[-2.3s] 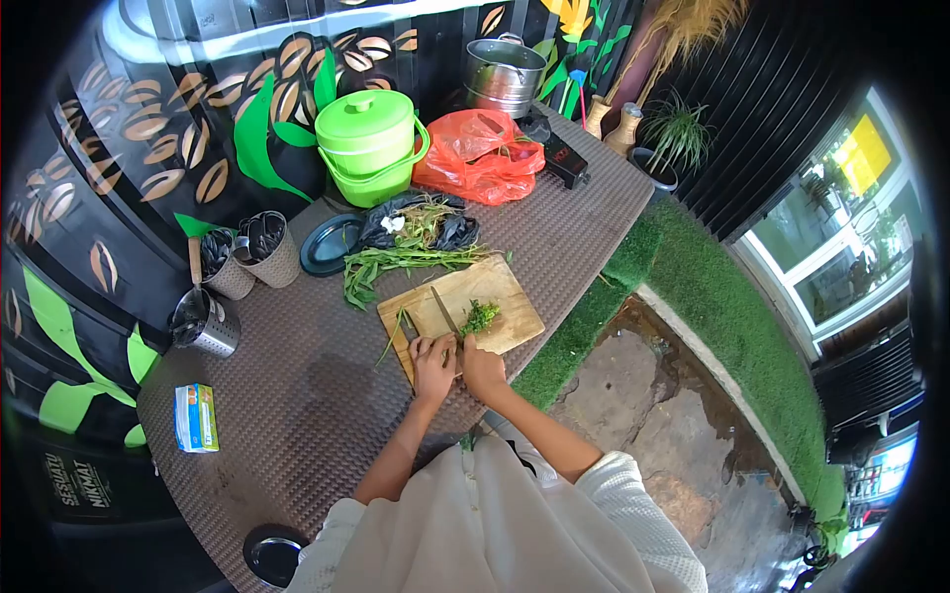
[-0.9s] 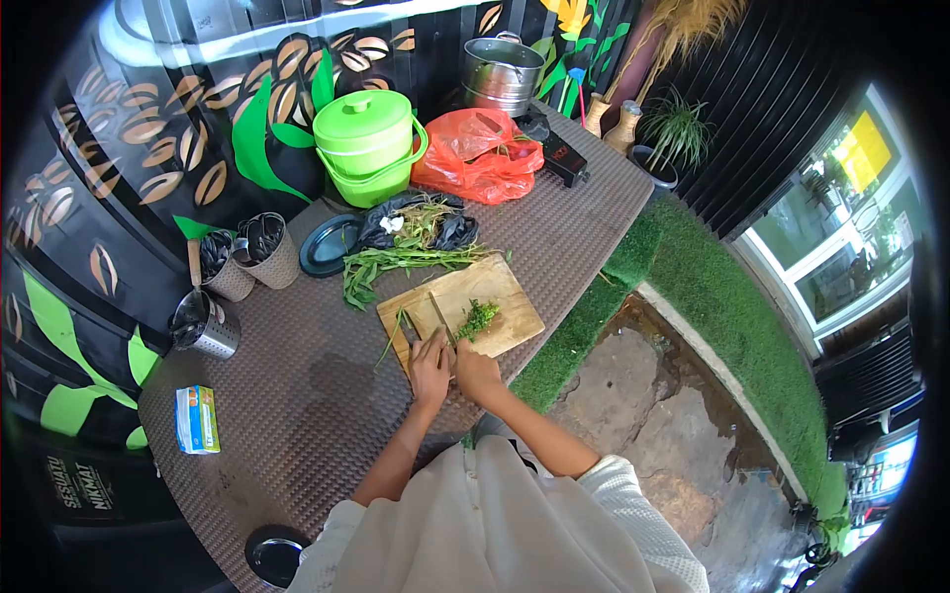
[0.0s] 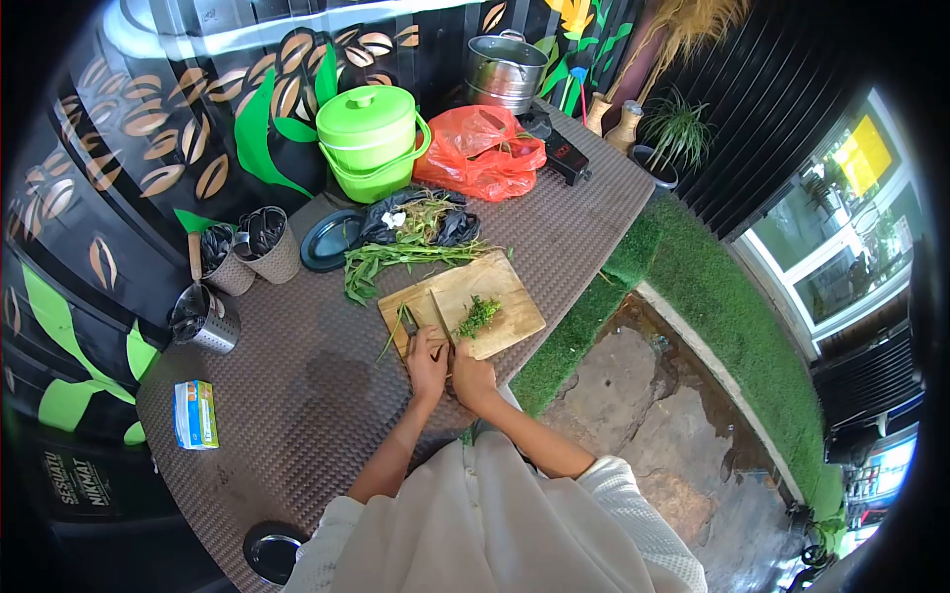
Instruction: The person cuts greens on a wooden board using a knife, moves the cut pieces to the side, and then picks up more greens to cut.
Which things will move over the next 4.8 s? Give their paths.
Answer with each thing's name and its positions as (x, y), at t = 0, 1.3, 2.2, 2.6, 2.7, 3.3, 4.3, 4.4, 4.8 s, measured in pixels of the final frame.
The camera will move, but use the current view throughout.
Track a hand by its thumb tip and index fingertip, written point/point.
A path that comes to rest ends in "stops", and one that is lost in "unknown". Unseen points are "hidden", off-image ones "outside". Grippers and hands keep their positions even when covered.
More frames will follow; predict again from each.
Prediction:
thin green vegetable stems: (395, 329) (395, 329) (395, 329) (397, 317) (400, 317) (408, 319) (411, 352) stops
left hand: (444, 343)/(436, 326) (439, 341)/(439, 340) (450, 335)/(453, 327) (397, 315)/(399, 302) (405, 316)/(405, 302) (420, 315)/(416, 310) (459, 338)/(458, 334) stops

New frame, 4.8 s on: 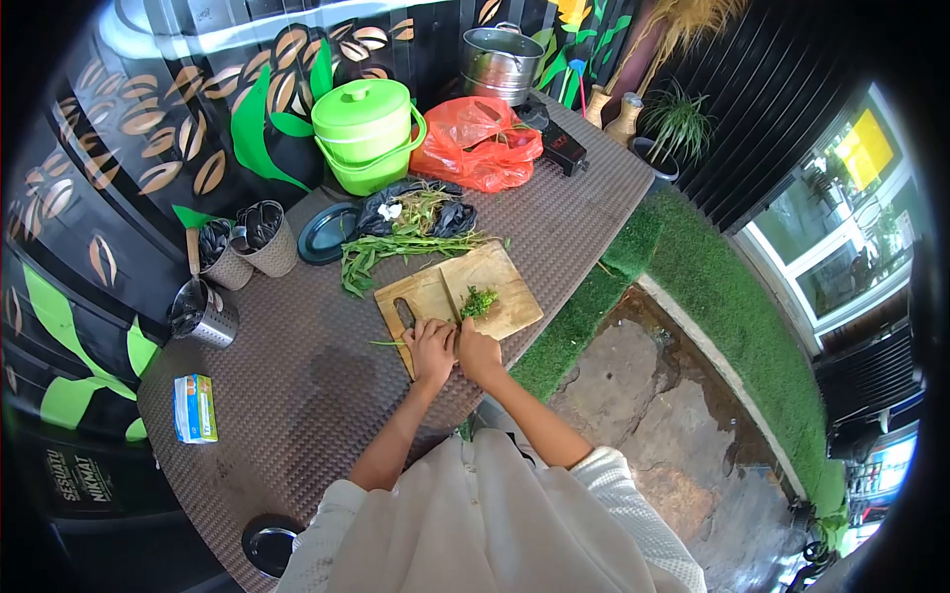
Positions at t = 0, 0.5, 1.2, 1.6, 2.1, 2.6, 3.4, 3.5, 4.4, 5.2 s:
kitchen knife with black handle: (453, 304) (455, 305) (456, 311) (451, 319) (461, 317) (458, 316) (454, 309) (454, 310) (456, 318) (456, 324)
left hand: (455, 329)/(453, 325) (455, 330)/(455, 325) (447, 329)/(449, 324) (428, 327)/(428, 319) (451, 324)/(452, 321) (454, 324)/(455, 321) (452, 324)/(454, 323) (453, 324)/(454, 323) (449, 331)/(450, 326) (448, 335)/(450, 328)
right hand: (464, 339)/(471, 326) (469, 337)/(475, 324) (463, 341)/(477, 334) (463, 351)/(473, 344) (472, 349)/(484, 342) (465, 349)/(477, 346) (462, 343)/(473, 333) (463, 343)/(475, 332) (467, 350)/(480, 339) (470, 359)/(477, 352)

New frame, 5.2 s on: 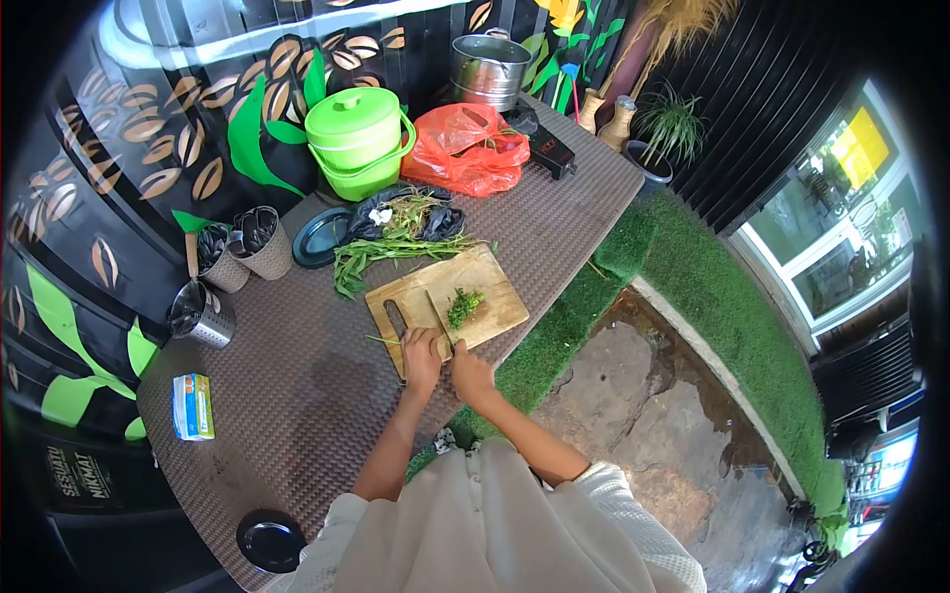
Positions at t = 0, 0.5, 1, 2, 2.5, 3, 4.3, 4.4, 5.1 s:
thin green vegetable stems: (401, 341) (399, 346) (396, 348) (401, 373) (398, 368) (397, 368) hidden hidden hidden
right hand: (456, 359)/(463, 351) (454, 356)/(460, 346) (444, 350)/(455, 337) (455, 353)/(466, 345) (448, 358)/(459, 353) (443, 349)/(456, 342) (456, 351)/(465, 346) (451, 348)/(459, 342) (449, 339)/(458, 328)

